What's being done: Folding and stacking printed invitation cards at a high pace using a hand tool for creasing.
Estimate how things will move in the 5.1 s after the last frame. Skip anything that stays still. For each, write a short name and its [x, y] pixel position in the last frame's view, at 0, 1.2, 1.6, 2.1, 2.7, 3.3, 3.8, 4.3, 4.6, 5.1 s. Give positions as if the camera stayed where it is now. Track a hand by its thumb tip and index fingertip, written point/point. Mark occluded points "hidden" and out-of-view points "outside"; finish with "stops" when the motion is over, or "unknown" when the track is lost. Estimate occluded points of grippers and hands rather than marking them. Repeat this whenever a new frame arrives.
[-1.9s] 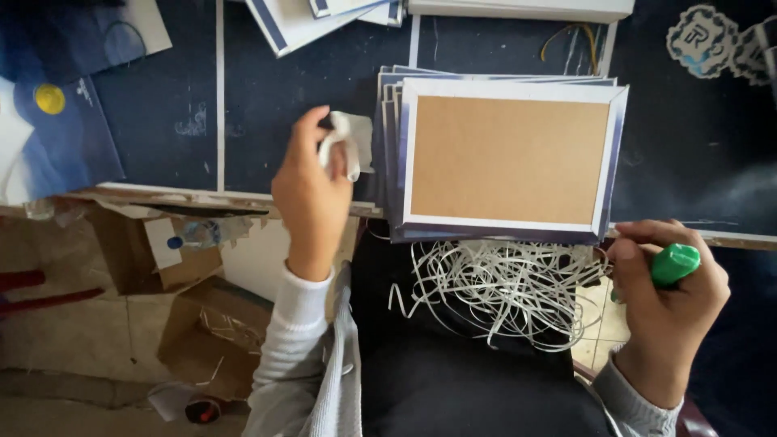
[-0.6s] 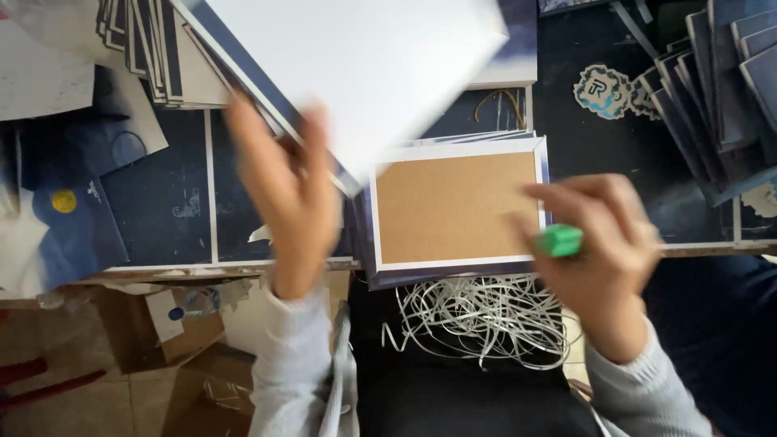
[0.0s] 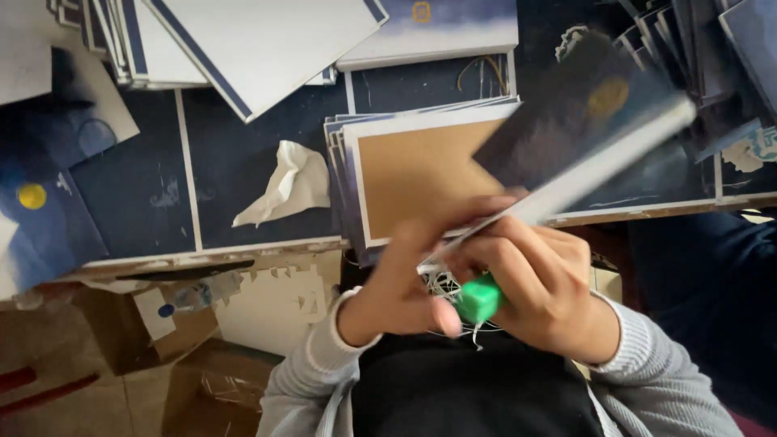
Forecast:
green highlighter: [478, 300] [556, 330] [589, 217] [678, 243] [555, 179] [548, 167] [548, 163] [558, 169] [558, 168] [545, 165]
blue gatefold invitation card: [565, 170] [177, 272] [358, 263] [484, 252] [438, 192] [438, 183] [437, 181] [448, 177] [449, 179] [439, 177]
left hand: [447, 327]/[506, 198] [110, 231]/[93, 221] [380, 164]/[398, 142] [389, 268]/[398, 231] [362, 190]/[353, 212] [362, 180]/[352, 204] [363, 176]/[352, 200] [363, 157]/[355, 184] [362, 161]/[348, 190] [362, 164]/[356, 188]
right hand: [454, 284]/[467, 263] [538, 360]/[524, 332] [533, 223]/[515, 205] [602, 214]/[603, 197] [530, 156]/[535, 123] [527, 146]/[529, 117] [528, 145]/[527, 117] [535, 145]/[533, 126] [532, 143]/[534, 125] [530, 144]/[526, 118]

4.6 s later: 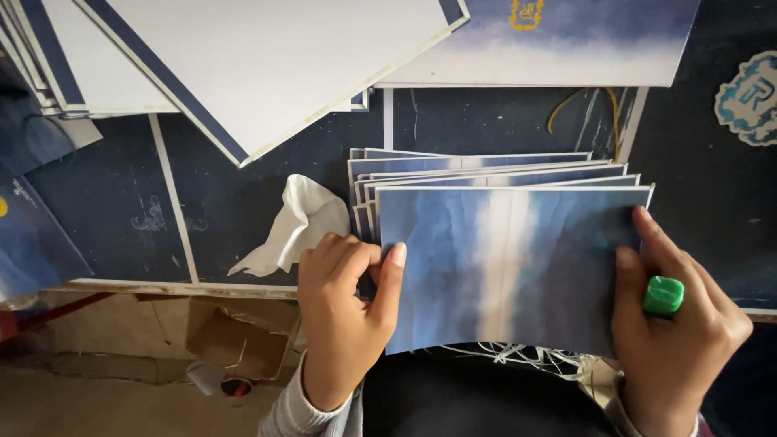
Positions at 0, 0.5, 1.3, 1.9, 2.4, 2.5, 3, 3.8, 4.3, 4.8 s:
green highlighter: [663, 296] [646, 288] [718, 321] [679, 329] [639, 299] [664, 301] [627, 217] [427, 340] [569, 317] outside
blue gatefold invitation card: [507, 269] [497, 262] [502, 256] [492, 257] [491, 253] [495, 259] [502, 271] [502, 266] [506, 281] [503, 295]
left hand: [399, 248]/[376, 287] [398, 246]/[386, 275] [400, 242]/[379, 272] [396, 236]/[379, 271] [396, 235]/[370, 278] [397, 236]/[367, 273] [404, 248]/[368, 272] [271, 347]/[291, 321] [418, 348]/[403, 303] [367, 320]/[311, 327]
right hand: [634, 242]/[644, 217] [631, 246]/[639, 211] [639, 290]/[647, 264] [601, 312]/[617, 321] [584, 300]/[647, 326] [590, 312]/[676, 314] [632, 219]/[645, 201] [395, 341]/[349, 329] [498, 342]/[598, 294] [739, 344]/outside

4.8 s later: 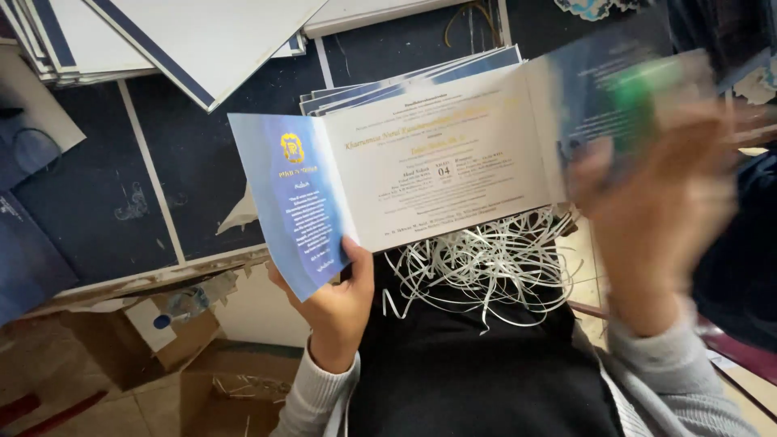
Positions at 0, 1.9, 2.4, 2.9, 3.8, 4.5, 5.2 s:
green highlighter: [643, 91] hidden hidden [554, 36] [337, 237] [452, 355] [623, 252]
blue gatefold invitation card: [212, 36] [212, 36] outside [199, 56] [219, 75] [560, 162] [306, 226]
blue cover board with brown cardboard back: hidden hidden hidden outside [425, 194] stops
thin white tape backing strip: hidden hidden hidden hidden hidden [399, 306] [494, 220]
left hand: [340, 239]/[287, 237] [401, 117]/[402, 87] [139, 5]/outside [120, 33]/outside outside [360, 409]/[439, 230] [203, 268]/[166, 253]

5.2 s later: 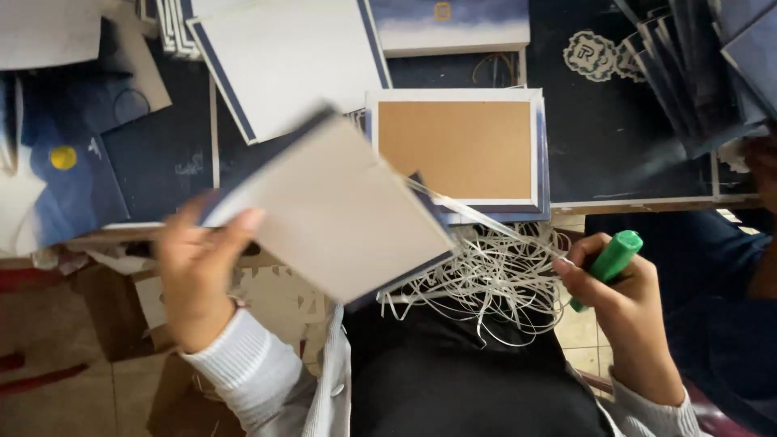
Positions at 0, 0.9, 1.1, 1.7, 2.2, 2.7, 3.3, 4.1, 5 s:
green highlighter: [607, 267] [528, 288] [592, 232] [616, 225] [633, 221] [547, 171] [547, 168] [546, 165] [549, 176]
blue gatefold invitation card: [334, 209] [318, 124] [392, 134] [619, 174] [473, 169] [457, 131] [455, 130] [457, 125] [459, 134]
blue cover board with brown cardboard back: [454, 148] [454, 148] [454, 148] [433, 138] [451, 139] stops
left hand: [250, 212]/[220, 199] [410, 215]/[409, 230] [483, 251]/[492, 243] [448, 192]/[453, 152] [388, 205]/[375, 223] [367, 169]/[355, 185] [369, 167]/[361, 183] [375, 162]/[365, 178] [362, 169]/[363, 186]
right hand: [555, 266]/[573, 276] [525, 311]/[511, 273] [556, 252]/[558, 203] [662, 219]/[677, 226] [564, 200]/[602, 151] [531, 152]/[538, 117] [532, 149]/[537, 119] [534, 146]/[537, 116] [534, 151]/[540, 123]

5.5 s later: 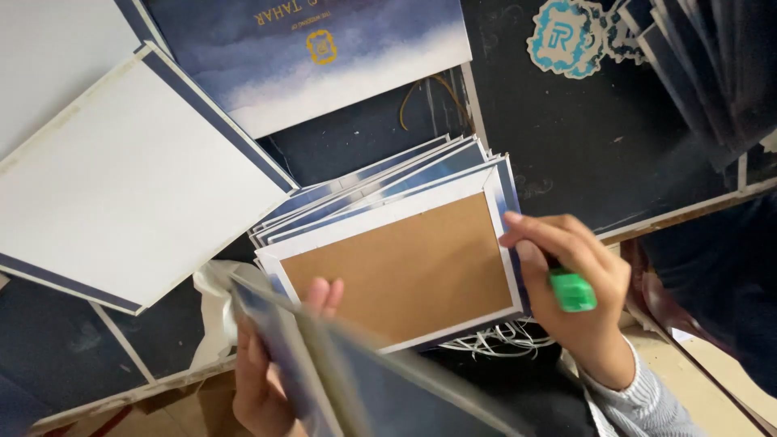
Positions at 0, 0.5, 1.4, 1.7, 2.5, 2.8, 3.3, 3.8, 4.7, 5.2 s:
green highlighter: [572, 291] [606, 311] [526, 264] [525, 263] [548, 246] [551, 244] [533, 235] [536, 233] [519, 240] [518, 240]
blue gatefold invitation card: [352, 382] [412, 322] [393, 282] [394, 280] [399, 281] [401, 282] [482, 327] [397, 282] stops
left hand: [249, 323]/[280, 300] [294, 358]/[295, 379] [292, 317]/[294, 339] [293, 315]/[295, 336] [288, 308]/[288, 338] [295, 313]/[290, 345] outside [287, 312]/[286, 351] [304, 303]/[286, 334] [304, 303]/[283, 332]
right hand: [526, 275]/[523, 226] [526, 271]/[555, 237] [483, 229]/[499, 193] [485, 229]/[499, 192] [499, 214]/[513, 185] [496, 215]/[513, 185] [500, 219]/[506, 183] [488, 210]/[506, 183] [490, 214]/[495, 187] [489, 212]/[493, 188]

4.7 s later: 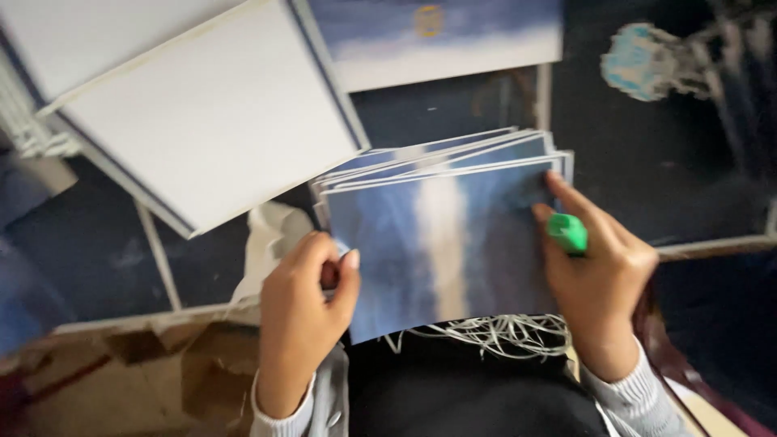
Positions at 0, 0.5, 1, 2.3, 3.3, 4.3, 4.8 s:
green highlighter: [567, 233] [566, 232] [600, 226] [547, 271] hidden [482, 284] [625, 234]
left hand: [351, 256]/[331, 280] [351, 256]/[328, 279] [350, 253]/[326, 281] [348, 245]/[323, 280] [358, 334]/[314, 339] [380, 329]/[369, 305] [352, 311]/[329, 316]
right hand: [542, 206]/[554, 180] [543, 203]/[553, 179] [551, 229]/[568, 181] [611, 279]/[592, 257] [370, 254]/[314, 251] [435, 338]/[502, 259] [596, 265]/[658, 242]

